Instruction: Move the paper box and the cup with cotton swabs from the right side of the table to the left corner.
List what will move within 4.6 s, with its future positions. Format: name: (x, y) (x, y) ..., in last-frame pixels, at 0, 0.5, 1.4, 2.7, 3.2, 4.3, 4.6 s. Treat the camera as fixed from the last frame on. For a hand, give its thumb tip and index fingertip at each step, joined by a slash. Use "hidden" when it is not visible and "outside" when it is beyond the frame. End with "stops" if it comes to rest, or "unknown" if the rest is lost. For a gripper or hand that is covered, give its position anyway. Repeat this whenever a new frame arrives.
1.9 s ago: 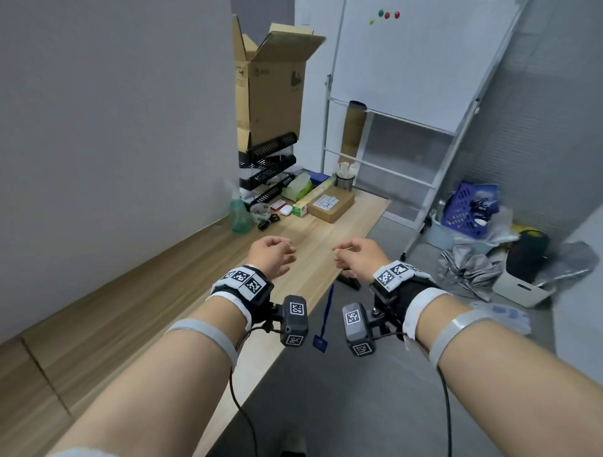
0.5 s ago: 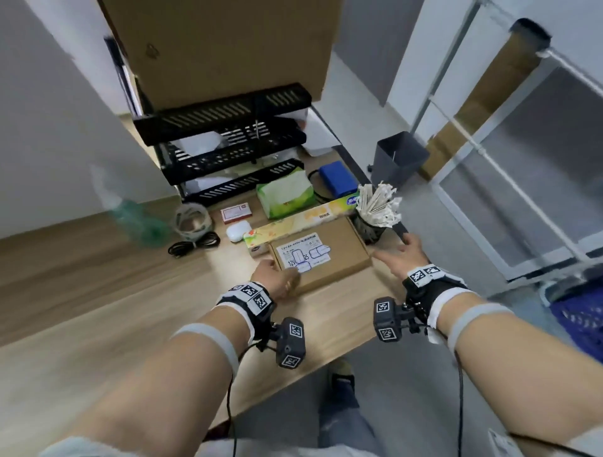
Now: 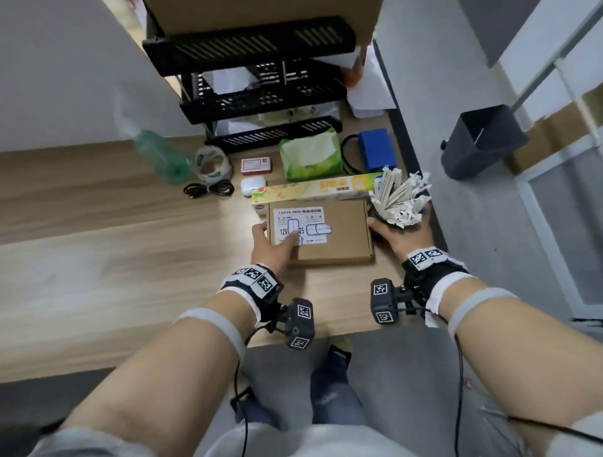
flat brown cardboard box with white label: (319, 233) (124, 273) outside outside outside outside outside
black mesh cup of white swabs: (399, 203) (200, 208) outside outside outside outside outside
left hand: (296, 232)/(274, 230) (67, 291)/(62, 292) outside outside outside outside outside
right hand: (370, 224)/(408, 204) (183, 245)/(213, 205) outside outside outside outside outside

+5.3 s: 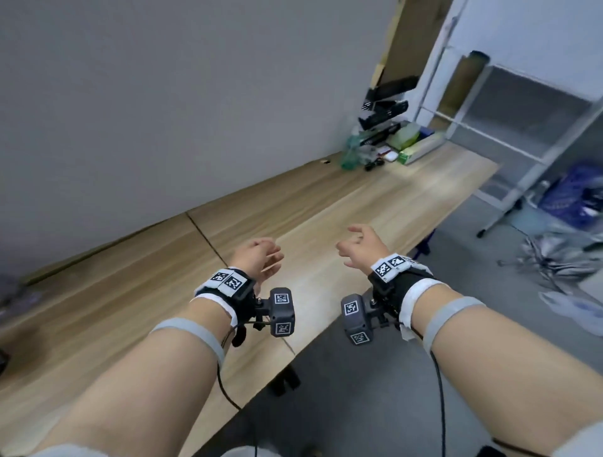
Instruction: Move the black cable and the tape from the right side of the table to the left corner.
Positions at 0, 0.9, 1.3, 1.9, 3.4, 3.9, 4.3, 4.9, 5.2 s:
coiled black cable: (374, 164) (374, 164) (374, 164) (374, 164) (374, 185) (361, 229) (286, 315) (115, 444) outside
roll of clear tape: hidden (365, 154) (365, 154) (365, 154) (375, 165) (352, 193) (294, 250) (162, 338) (94, 393)
left hand: (272, 244)/(275, 243) (381, 164)/(382, 162) (388, 154)/(388, 153) (383, 162)/(375, 161) (374, 194)/(366, 190) (365, 245)/(361, 241) (294, 341)/(285, 340) outside outside
right hand: (337, 245)/(347, 230) (429, 175)/(430, 172) (434, 164)/(433, 163) (413, 147)/(407, 146) (385, 165)/(368, 154) (369, 196)/(342, 184) (314, 255)/(274, 237) (168, 347)/(141, 321) (93, 406)/(70, 377)

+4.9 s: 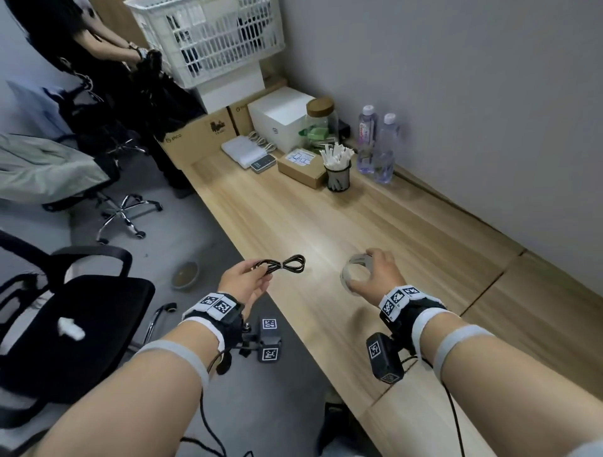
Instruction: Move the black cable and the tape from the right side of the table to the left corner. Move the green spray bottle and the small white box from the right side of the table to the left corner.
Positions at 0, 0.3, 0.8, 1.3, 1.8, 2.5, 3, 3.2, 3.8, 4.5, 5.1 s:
coiled black cable: (282, 265) (258, 233) (270, 200) (275, 185) (273, 180) hidden hidden hidden hidden hidden (273, 182)
roll of clear tape: (357, 273) (321, 243) (312, 213) (297, 194) stops
left hand: (265, 268)/(265, 263) (244, 229)/(242, 232) (258, 194)/(260, 195) (264, 179)/(267, 174) (271, 178)/(272, 180) (441, 316)/(442, 320) outside outside outside outside outside
right hand: (346, 279)/(368, 252) (311, 245)/(330, 226) (301, 215)/(321, 199) (286, 195)/(303, 182) (290, 193)/(318, 183) (474, 395)/(519, 415) unknown

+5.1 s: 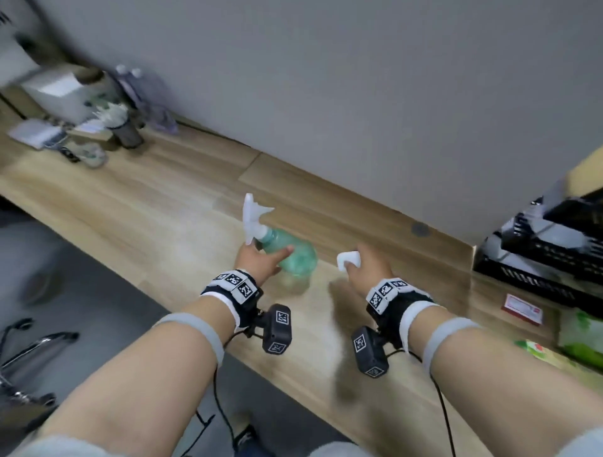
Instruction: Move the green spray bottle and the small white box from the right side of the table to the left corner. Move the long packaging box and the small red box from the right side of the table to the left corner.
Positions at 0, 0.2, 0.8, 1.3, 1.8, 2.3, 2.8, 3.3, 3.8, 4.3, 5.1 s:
green spray bottle: (283, 248) (176, 236) (4, 227) outside outside outside outside stops
small white earbud case: (349, 261) (260, 241) (114, 212) (68, 185) (45, 165) (32, 160) (29, 153) stops
left hand: (293, 247)/(274, 239) (184, 232)/(170, 229) (3, 217)/(8, 221) outside outside outside outside (20, 145)/(26, 143) (101, 168)/(104, 167) (205, 279)/(212, 285) (502, 423)/(515, 440)
right hand: (349, 264)/(354, 258) (257, 244)/(264, 241) (113, 214)/(114, 208) (62, 184)/(69, 185) (45, 166)/(49, 164) (32, 163)/(38, 162) (29, 157)/(40, 156) (41, 148)/(57, 147) (110, 191)/(127, 190) (195, 356)/(206, 354) outside

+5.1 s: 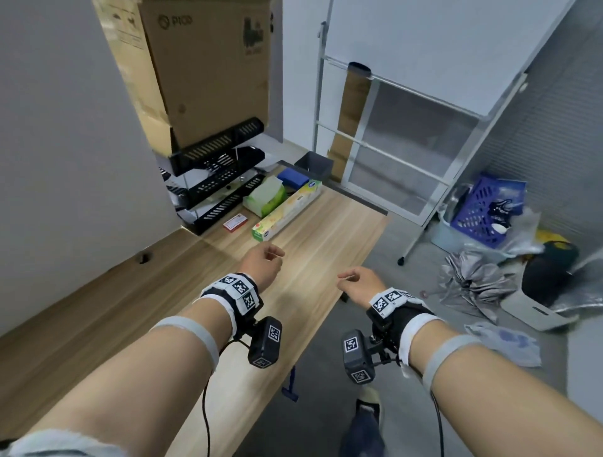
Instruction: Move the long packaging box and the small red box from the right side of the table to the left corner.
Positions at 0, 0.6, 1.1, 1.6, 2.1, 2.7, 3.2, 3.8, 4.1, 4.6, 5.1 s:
long yellow-green packaging box: (287, 210) (287, 210) (289, 214) (290, 222) (252, 252) (171, 355) outside outside outside outside hidden
small red and white box: (235, 222) (235, 222) (235, 222) (231, 230) (243, 274) outside outside hidden hidden hidden hidden
left hand: (278, 260)/(285, 257) (278, 229)/(282, 226) (241, 221)/(229, 219) (237, 235)/(228, 232) (258, 265)/(245, 281) (244, 432)/outside outside unknown
right hand: (338, 284)/(338, 278) (330, 209)/(324, 207) (301, 206)/(285, 197) (296, 210)/(281, 207) (280, 231)/(271, 224) (238, 319)/(195, 311) outside outside unknown

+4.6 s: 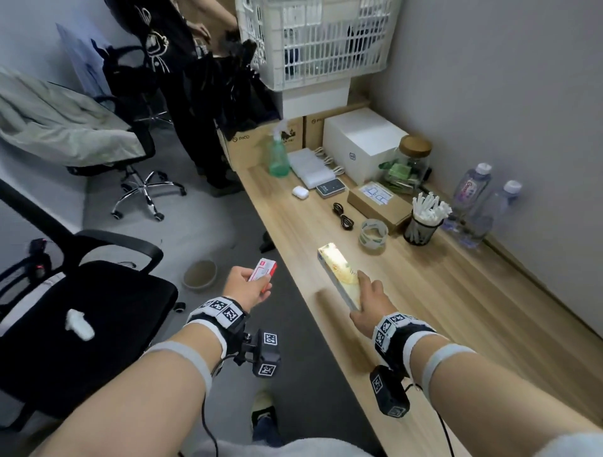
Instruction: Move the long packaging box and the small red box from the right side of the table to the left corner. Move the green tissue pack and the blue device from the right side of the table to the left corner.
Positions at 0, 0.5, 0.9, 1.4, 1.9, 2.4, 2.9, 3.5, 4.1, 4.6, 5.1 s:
long yellow-green packaging box: (344, 278) (304, 247) (269, 219) (276, 210) (282, 225) (285, 225) (289, 214) (289, 214) hidden hidden hidden
small red and white box: (264, 270) (239, 223) (228, 207) (247, 200) (320, 210) (317, 214) (317, 214) (317, 214) hidden hidden hidden
left hand: (267, 276)/(259, 276) (239, 225)/(235, 220) (227, 206)/(228, 200) (242, 196)/(244, 190) (281, 196)/(271, 194) (281, 199)/(274, 199) (290, 214)/(286, 214) (491, 405)/(494, 412) outside unknown
right hand: (351, 311)/(359, 272) (301, 247)/(302, 224) (278, 203)/(274, 195) (266, 179)/(273, 182) (320, 204)/(320, 206) (315, 216)/(327, 216) (339, 236)/(345, 237) outside unknown

